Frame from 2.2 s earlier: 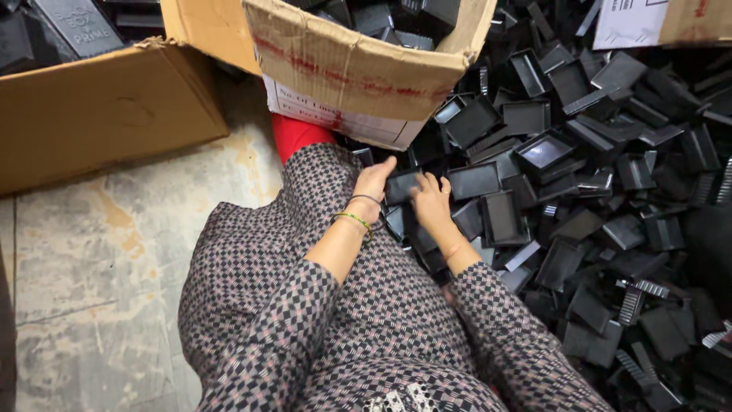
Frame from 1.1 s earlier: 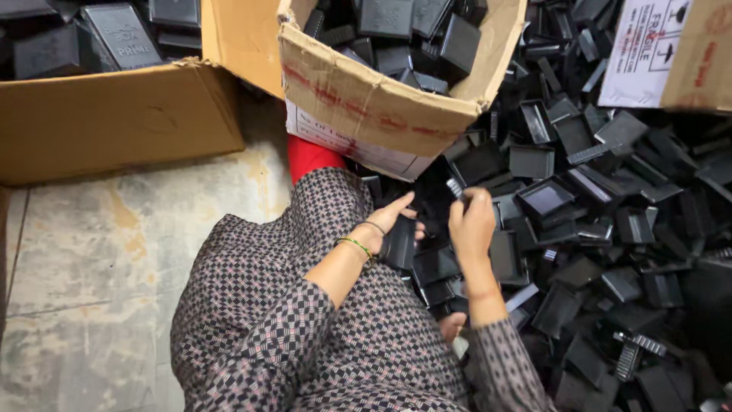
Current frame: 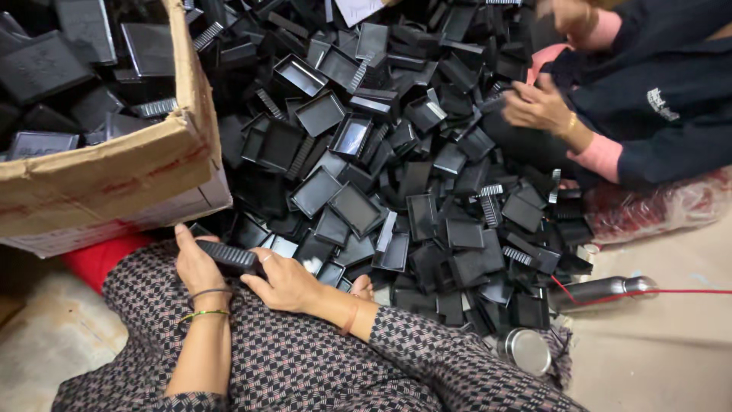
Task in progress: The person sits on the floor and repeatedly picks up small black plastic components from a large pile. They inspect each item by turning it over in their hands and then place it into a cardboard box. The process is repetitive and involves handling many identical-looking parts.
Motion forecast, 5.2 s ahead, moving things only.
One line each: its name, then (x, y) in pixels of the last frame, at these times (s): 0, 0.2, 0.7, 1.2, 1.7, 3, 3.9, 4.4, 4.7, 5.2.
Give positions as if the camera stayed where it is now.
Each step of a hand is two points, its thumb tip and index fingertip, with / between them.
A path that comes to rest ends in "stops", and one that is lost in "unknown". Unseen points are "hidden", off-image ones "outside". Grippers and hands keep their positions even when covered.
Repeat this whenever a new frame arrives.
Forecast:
black plastic case half: (226, 259) (225, 265) (233, 248) (246, 256) hidden hidden hidden hidden hidden hidden
black plastic case half: (229, 254) (226, 261) (232, 246) (246, 255) hidden hidden hidden hidden hidden hidden
black plastic case half: hidden hidden hidden hidden hidden (221, 258) (252, 233) (240, 251) (228, 253) (248, 182)
black plastic case half: hidden hidden hidden hidden hidden hidden (285, 241) (243, 249) (231, 252) (250, 179)
left hand: (176, 231)/(213, 239) (164, 238)/(201, 240) (183, 235)/(216, 245) (213, 226)/(222, 251) (171, 238)/(208, 240) (205, 228)/(221, 227) (223, 214)/(250, 220) (188, 221)/(228, 216) (178, 230)/(222, 229) (172, 235)/(218, 227)
right hand: (246, 282)/(251, 250) (244, 287)/(250, 249) (249, 266)/(257, 240) (254, 251)/(259, 240) (89, 101)/(130, 20) (245, 258)/(239, 246) (280, 248)/(273, 230) (253, 266)/(249, 245) (246, 283)/(246, 250) (262, 207)/(277, 178)

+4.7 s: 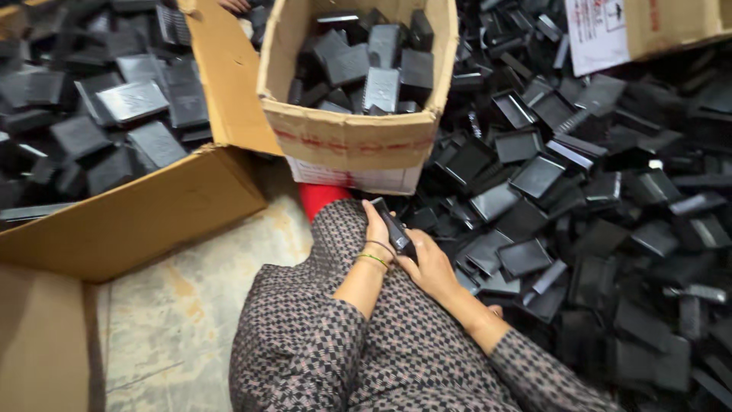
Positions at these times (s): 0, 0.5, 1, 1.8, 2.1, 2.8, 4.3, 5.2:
black plastic case half: (393, 229) (460, 169) hidden hidden hidden hidden hidden hidden
black plastic case half: (396, 229) (462, 167) hidden hidden hidden hidden hidden hidden
black plastic case half: hidden hidden (419, 225) (388, 245) (393, 258) (383, 239) hidden hidden
black plastic case half: hidden hidden hidden (463, 169) (448, 214) (390, 239) hidden hidden
left hand: (365, 197)/(394, 209) (361, 198)/(392, 207) (378, 203)/(398, 212) (392, 215)/(388, 213) (405, 218)/(410, 231) (362, 200)/(390, 214) (364, 204)/(387, 212) (402, 215)/(401, 210)
right hand: (400, 257)/(412, 231) (461, 193)/(485, 173) (435, 218)/(428, 214) (473, 191)/(477, 186) (459, 217)/(467, 200) (393, 253)/(400, 230) unknown

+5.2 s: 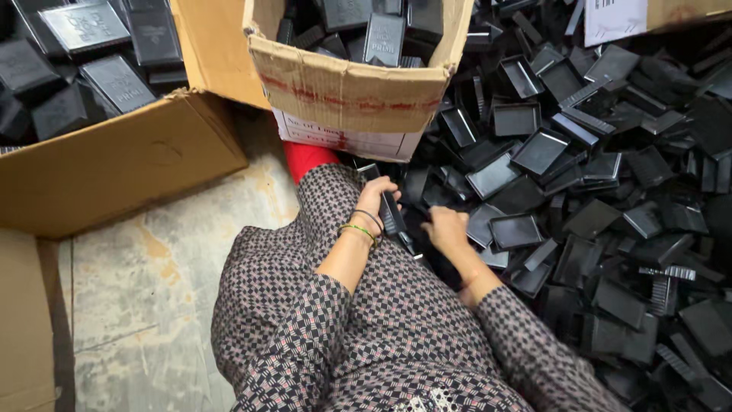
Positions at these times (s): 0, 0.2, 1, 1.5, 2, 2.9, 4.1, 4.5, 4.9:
black plastic case half: (390, 214) (399, 216) (400, 192) (410, 185) hidden hidden hidden hidden hidden
black plastic case half: (419, 223) (425, 193) (403, 190) (412, 185) hidden hidden hidden hidden hidden
black plastic case half: hidden hidden hidden hidden hidden (396, 207) (394, 192) (407, 202) (395, 128)
left hand: (392, 183)/(391, 178) (409, 180)/(406, 187) (385, 166)/(400, 163) (387, 172)/(399, 161) (361, 164)/(376, 166) (393, 179)/(392, 172) (391, 174)/(391, 168) (406, 181)/(413, 172) (363, 169)/(389, 173)
right hand: (426, 222)/(435, 210) (429, 208)/(435, 197) (398, 207)/(406, 185) (429, 198)/(437, 183) (452, 115)/(462, 115) (400, 194)/(401, 177) (391, 214)/(402, 188) (418, 211)/(422, 200) outside

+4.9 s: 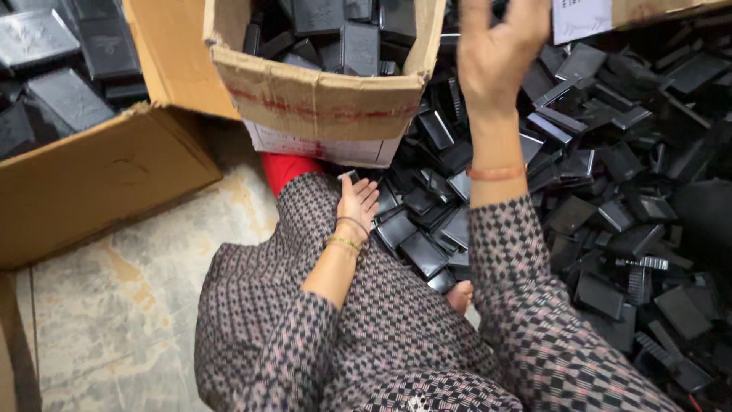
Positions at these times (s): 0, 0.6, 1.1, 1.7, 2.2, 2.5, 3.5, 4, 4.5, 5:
black plastic case half: (373, 133) outside stops
black plastic case half: hidden (391, 207) (358, 225) (354, 232) (352, 210) (344, 212) (310, 58) outside stops
black plastic case half: hidden hidden hidden (382, 190) (361, 206) (351, 210) hidden hidden hidden hidden
left hand: (342, 173)/(369, 177) (385, 185)/(400, 204) (359, 196)/(359, 190) (366, 183)/(375, 188) (328, 168)/(359, 184) (319, 167)/(348, 188) (301, 183)/(318, 183) (281, 204)/(299, 208) (296, 205)/(313, 210) (294, 204)/(311, 211)
right hand: outside (399, 222)/(409, 220) (410, 174)/(412, 172) (370, 214)/(402, 182) (361, 226)/(368, 201) (350, 248)/(367, 207) (372, 170)/(376, 160) (289, 206)/(291, 199) (292, 210)/(293, 203) (297, 213)/(298, 208)

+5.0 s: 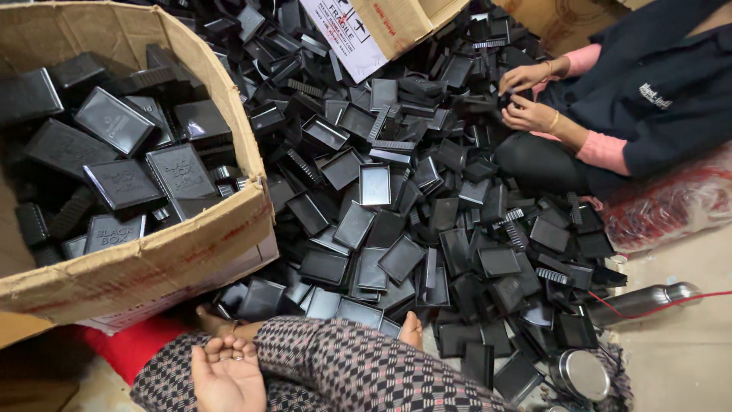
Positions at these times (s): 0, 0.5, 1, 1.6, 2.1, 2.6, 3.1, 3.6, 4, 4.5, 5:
black plastic case half: hidden hidden hidden (331, 257) (313, 299) (315, 308) (307, 302) (277, 299) (267, 304) (282, 285) (205, 260)
black plastic case half: hidden hidden hidden hidden hidden hidden (313, 296) (289, 297) (278, 306) (295, 292) hidden
left hand: (193, 351)/(218, 346) (213, 321)/(235, 314) (283, 250)/(298, 248) (276, 270)/(298, 271) (297, 279)/(328, 275) (294, 277)/(297, 275) (277, 272)/(304, 275) (236, 286)/(274, 270) (228, 293)/(272, 279) (223, 291)/(267, 285) (245, 288)/(279, 277)
right hand: (205, 354)/(202, 347) (285, 304)/(281, 297) (331, 275)/(310, 243) (331, 249)/(325, 236) (309, 276)/(315, 274) (344, 222)/(348, 194) (334, 299)/(318, 284) (302, 316)/(297, 286) (307, 338)/(300, 301) (315, 304)/(321, 273) (322, 126)/(331, 105)

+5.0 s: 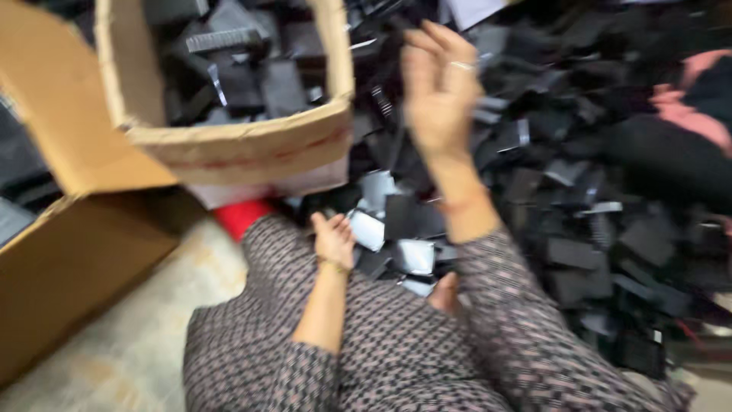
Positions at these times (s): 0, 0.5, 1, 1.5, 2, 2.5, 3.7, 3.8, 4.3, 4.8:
black plastic case half: (284, 175) (186, 102) stops
black plastic case half: hidden hidden (359, 245) (359, 252) (344, 238) (337, 243) (173, 51) stops
black plastic case half: hidden hidden (385, 146) (372, 220) (348, 235) (340, 242) hidden hidden hidden hidden
black plastic case half: hidden hidden hidden hidden hidden hidden hidden hidden (348, 221) (365, 240)
left hand: (312, 211)/(343, 211) (342, 203)/(357, 213) (349, 207)/(348, 207) (361, 207)/(371, 207) (300, 205)/(338, 203) (293, 207)/(332, 213) (327, 208)/(355, 214) (331, 209)/(356, 216) (354, 201)/(348, 203) (351, 200)/(352, 209)
right hand: (414, 57)/(429, 36) (394, 205)/(392, 192) (372, 147)/(397, 124) (379, 228)/(388, 203) (352, 258)/(355, 231) (348, 290)/(351, 241) (374, 153)/(383, 147) (374, 161)/(386, 154) (360, 238)/(360, 238) (378, 198)/(393, 193)

